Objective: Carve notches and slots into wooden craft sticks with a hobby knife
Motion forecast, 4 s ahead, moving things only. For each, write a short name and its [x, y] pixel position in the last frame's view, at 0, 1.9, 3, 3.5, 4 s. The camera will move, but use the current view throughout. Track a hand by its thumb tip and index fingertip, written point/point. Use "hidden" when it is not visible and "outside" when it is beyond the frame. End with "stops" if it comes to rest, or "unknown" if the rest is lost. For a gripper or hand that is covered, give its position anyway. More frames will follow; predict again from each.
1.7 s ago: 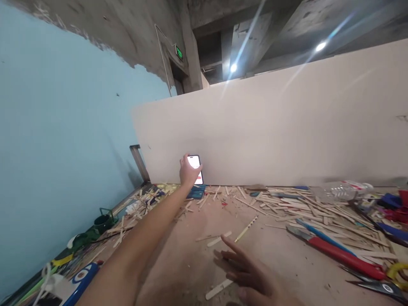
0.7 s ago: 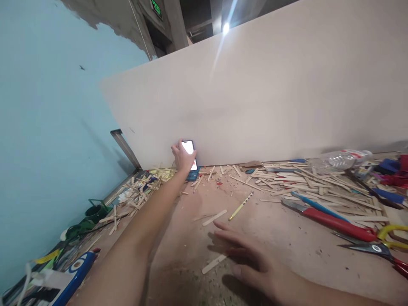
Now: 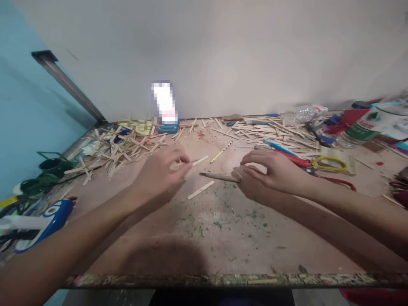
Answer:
hobby knife with olive handle: [220, 177] [238, 154] hidden hidden hidden
wooden craft stick: [201, 190] [213, 175] [216, 178] [217, 203] [210, 206]
left hand: [189, 164]/[187, 168] [208, 177]/[209, 187] [210, 183]/[209, 187] [204, 205]/[206, 209] [204, 202]/[206, 210]
right hand: [239, 179]/[235, 168] [221, 148]/[221, 152] unknown

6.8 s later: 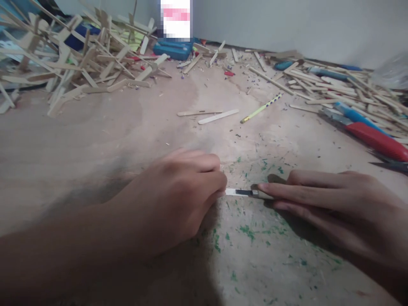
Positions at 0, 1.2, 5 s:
hobby knife with olive handle: [265, 196] [268, 194] [270, 210]
wooden craft stick: [235, 192] [236, 192] [237, 203]
left hand: [216, 180]/[209, 203] [212, 180]/[215, 202] [217, 188]/[213, 215]
right hand: [282, 202]/[250, 194] [281, 203]/[250, 189] [275, 213]/[266, 216]

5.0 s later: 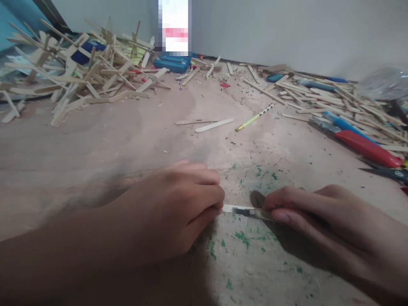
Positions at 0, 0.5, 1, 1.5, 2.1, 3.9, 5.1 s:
hobby knife with olive handle: [264, 215] [264, 214] [263, 213] [263, 213] [258, 212] [260, 205] [259, 205]

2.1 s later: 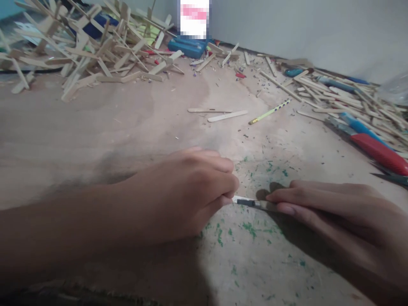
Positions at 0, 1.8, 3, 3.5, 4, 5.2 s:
hobby knife with olive handle: [268, 207] [274, 199] [272, 199] [271, 202] [271, 204] hidden
wooden craft stick: [237, 200] [247, 203] [247, 203] [247, 203] [242, 201] [242, 201]
right hand: [275, 212]/[265, 216] [293, 205]/[293, 216] [288, 203]/[270, 209] unknown

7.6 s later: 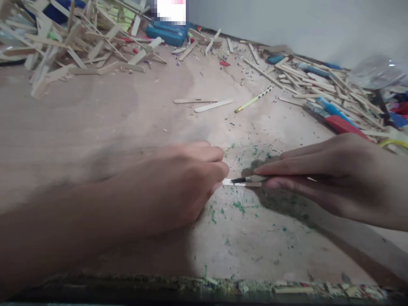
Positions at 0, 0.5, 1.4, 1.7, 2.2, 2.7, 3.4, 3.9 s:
hobby knife with olive handle: [260, 178] [257, 183] [259, 184] [258, 184] [260, 183] [257, 184] [252, 185] [267, 193]
left hand: [209, 176]/[208, 196] [210, 175]/[207, 198] [213, 174]/[207, 195] [215, 174]/[211, 191] [213, 174]/[208, 194] [213, 172]/[207, 194] [215, 172]/[209, 192] [220, 178]/[216, 196]
right hand: [262, 181]/[249, 186] [268, 187]/[250, 186] [270, 192]/[254, 192] [274, 188]/[252, 183] [273, 187]/[248, 184] [270, 188]/[249, 182] [260, 194]/[246, 182] [277, 193]/[274, 208]

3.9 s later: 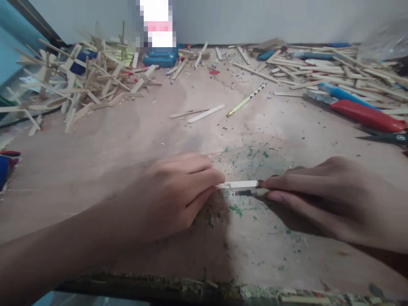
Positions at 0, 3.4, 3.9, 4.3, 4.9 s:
hobby knife with olive handle: [263, 194] [264, 183] [260, 188] [259, 189] [258, 192]
wooden craft stick: [232, 184] [233, 188] [234, 193] [230, 191] [230, 192]
left hand: [213, 182]/[213, 200] [215, 177]/[215, 195] [211, 177]/[207, 196] [205, 176]/[202, 199] [207, 179]/[199, 202]
right hand: [270, 193]/[274, 209] [279, 188]/[257, 186] [278, 191]/[252, 188] unknown

